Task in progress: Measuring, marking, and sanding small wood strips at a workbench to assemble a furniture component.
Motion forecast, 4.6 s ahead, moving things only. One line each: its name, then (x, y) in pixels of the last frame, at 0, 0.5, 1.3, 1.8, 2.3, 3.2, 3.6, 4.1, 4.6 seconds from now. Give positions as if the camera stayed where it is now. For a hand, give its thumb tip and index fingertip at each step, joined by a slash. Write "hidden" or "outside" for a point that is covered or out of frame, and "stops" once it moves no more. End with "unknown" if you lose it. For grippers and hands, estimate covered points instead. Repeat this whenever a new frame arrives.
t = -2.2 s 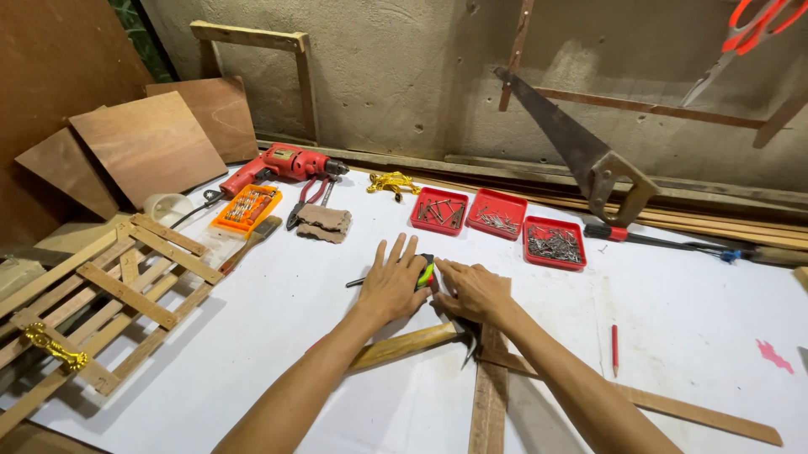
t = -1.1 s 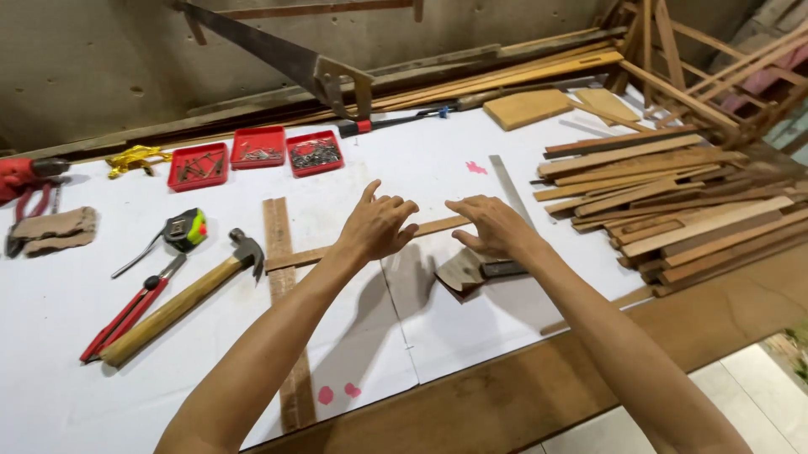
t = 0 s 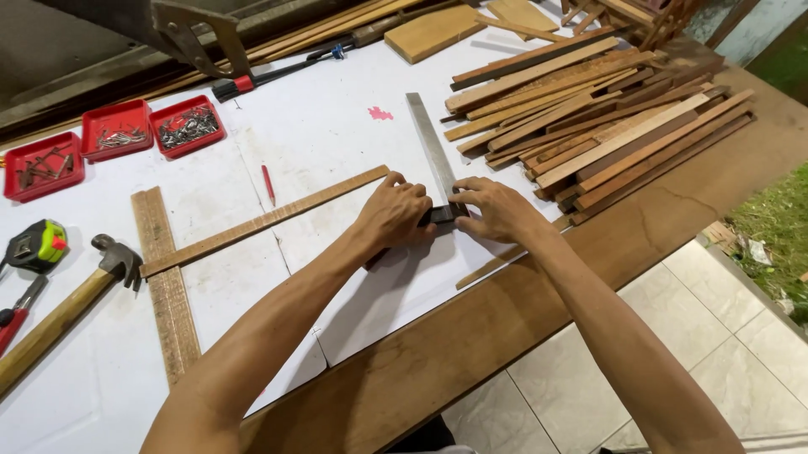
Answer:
metal try square with black handle: (441, 170) (327, 149) (213, 200) (229, 211) (216, 197) stops
left hand: (434, 226)/(417, 213) (327, 218)/(313, 206) (253, 271)/(248, 245) (262, 275)/(249, 251) (257, 263)/(253, 232) (257, 256)/(254, 230) stops
right hand: (459, 223)/(452, 200) (358, 211)/(340, 166) (265, 249)/(242, 214) (267, 207)/(267, 195) (259, 192)/(270, 194) (257, 205)/(269, 201) (257, 206)/(272, 203) (258, 208)/(273, 204) (259, 209)/(262, 199)

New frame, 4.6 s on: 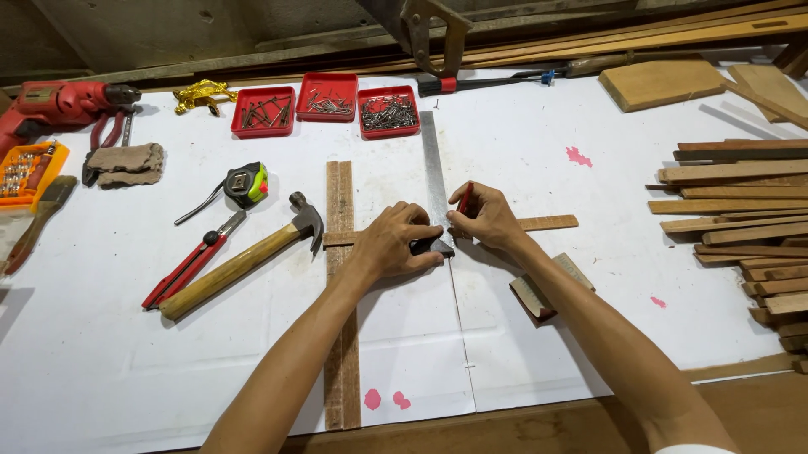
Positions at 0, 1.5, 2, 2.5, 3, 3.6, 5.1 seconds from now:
metal try square with black handle: (436, 192) (387, 192) (268, 174) (260, 176) (257, 179) stops
red pencil: (465, 199) hidden (461, 256) stops
brown wood strip: (452, 231) (452, 231) (452, 231) (452, 231) (452, 231) (452, 231) (424, 211)
left hand: (442, 263)/(440, 235) (376, 275)/(363, 247) (255, 257)/(238, 237) (238, 234)/(232, 219) (230, 239)/(221, 218) (374, 240)/(373, 216) (398, 238)/(398, 232)
right hand: (449, 215)/(453, 206) (394, 253)/(394, 218) (272, 236)/(268, 203) (261, 218)/(257, 193) (268, 230)/(261, 199) (423, 230)/(419, 199) (451, 199)/(441, 181)

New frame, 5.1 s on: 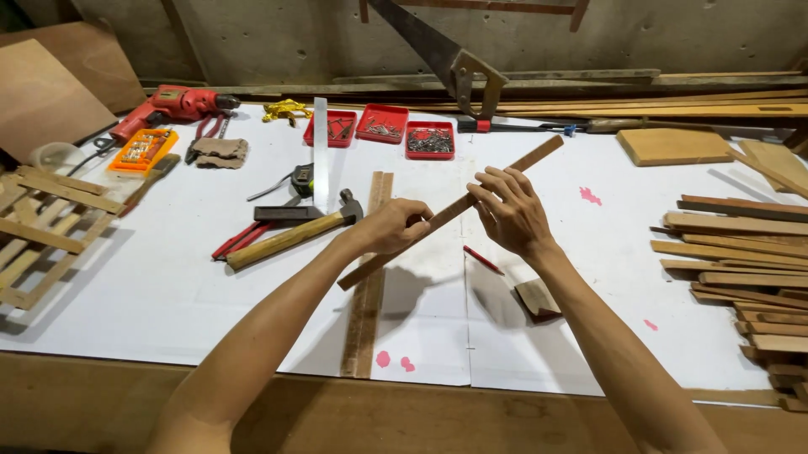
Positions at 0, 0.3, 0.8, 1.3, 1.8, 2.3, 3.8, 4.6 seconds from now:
brown wood strip: (452, 212) (384, 204) (357, 253) (353, 267) (347, 270) (345, 271) (415, 219) (415, 219)
left hand: (428, 228)/(429, 226) (376, 218)/(375, 217) (354, 253)/(351, 253) (349, 266)/(342, 258) (351, 274)/(340, 278) (352, 280)/(341, 253) (652, 287)/(680, 260) (750, 347)/(779, 326)
right hand: (475, 203)/(469, 186) (413, 212)/(406, 174) (360, 274)/(367, 220) (360, 284)/(369, 226) (356, 281)/(365, 224) (359, 278)/(363, 224) (693, 334)/(734, 280) outside

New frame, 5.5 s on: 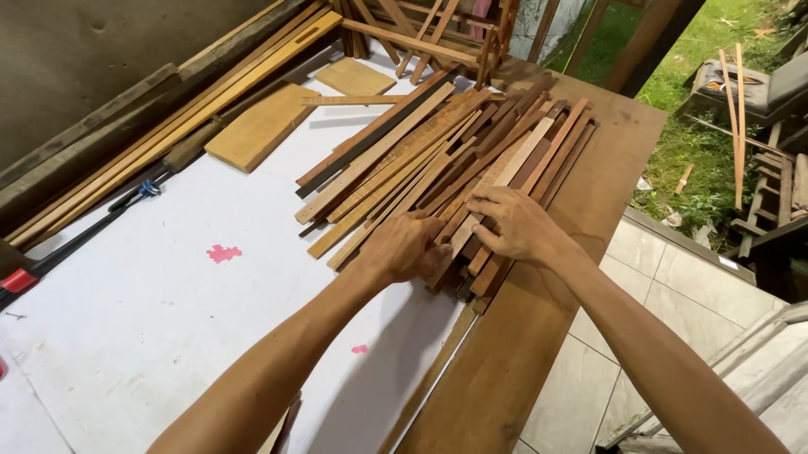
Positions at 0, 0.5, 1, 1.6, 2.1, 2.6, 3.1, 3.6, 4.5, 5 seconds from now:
pale wood strip: (505, 180) (512, 168) (530, 156) (327, 211) (42, 374) outside outside (144, 447) (140, 449) (141, 441)
left hand: (450, 249)/(432, 241) (452, 236)/(455, 223) (429, 238)/(431, 257) (258, 347)/(289, 341) outside outside outside outside outside outside
right hand: (477, 228)/(471, 206) (482, 226)/(481, 186) (481, 243)/(489, 204) (319, 294)/(320, 264) outside/(74, 410) outside outside outside outside outside

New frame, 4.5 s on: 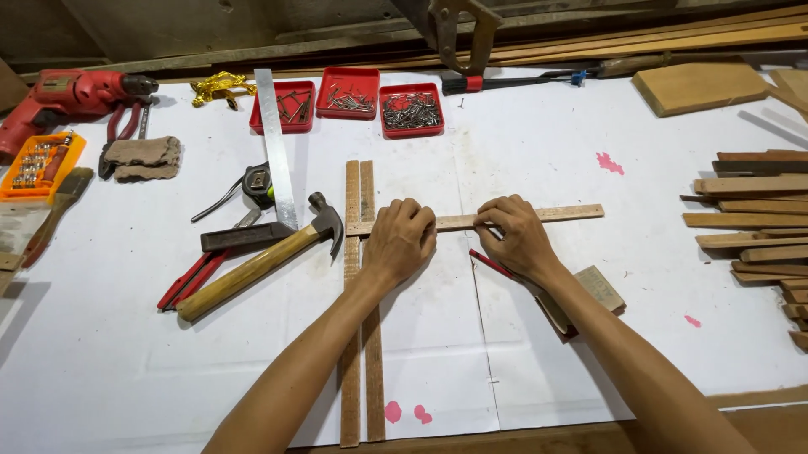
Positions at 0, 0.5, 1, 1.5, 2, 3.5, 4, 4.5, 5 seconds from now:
black and green tape measure: (260, 184) (260, 184) (260, 184) (260, 184) (248, 172) (227, 201) (300, 253) (322, 249) (325, 244)
left hand: (433, 232)/(427, 229) (440, 244)/(428, 234) (371, 272)/(361, 231) (245, 236)/(222, 192) (251, 198)/(231, 147) (230, 228)/(213, 170) (307, 277)/(308, 239) (334, 270)/(339, 242) (336, 268)/(338, 239)
right hand: (484, 229)/(480, 228) (480, 234)/(482, 231) (411, 254)/(410, 225) (261, 224)/(258, 192) (249, 195)/(237, 138) (245, 197)/(245, 173) (335, 253)/(346, 242) (390, 240)/(396, 238) (442, 214)/(450, 219)

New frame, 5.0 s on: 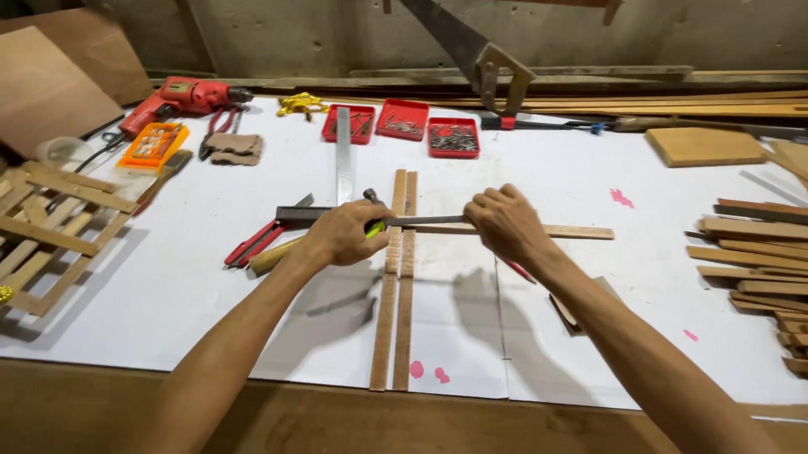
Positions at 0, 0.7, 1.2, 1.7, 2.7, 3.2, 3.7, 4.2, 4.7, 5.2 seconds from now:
red pencil: (520, 271) (520, 271) (520, 271) (520, 271) (520, 271) (520, 271) (520, 271) (520, 271) (520, 271) (530, 243)
black and green tape measure: (374, 227) (449, 219) (452, 219) (451, 220) (452, 221) (431, 220) (467, 225) (483, 226) stops
left hand: (385, 237)/(388, 219) (473, 228)/(472, 218) (473, 227)/(468, 225) (472, 227)/(466, 223) (473, 226)/(467, 223) (447, 224)/(449, 223) (493, 226)/(479, 231) (505, 226)/(492, 227) stops
right hand: (471, 212)/(477, 218) (526, 215)/(529, 225) (526, 223)/(528, 223) (519, 222)/(520, 221) (514, 224)/(514, 221) (513, 226)/(508, 219) (516, 226)/(515, 220) (514, 225)/(517, 218) (527, 237)/(539, 232) (542, 259)/(548, 263)

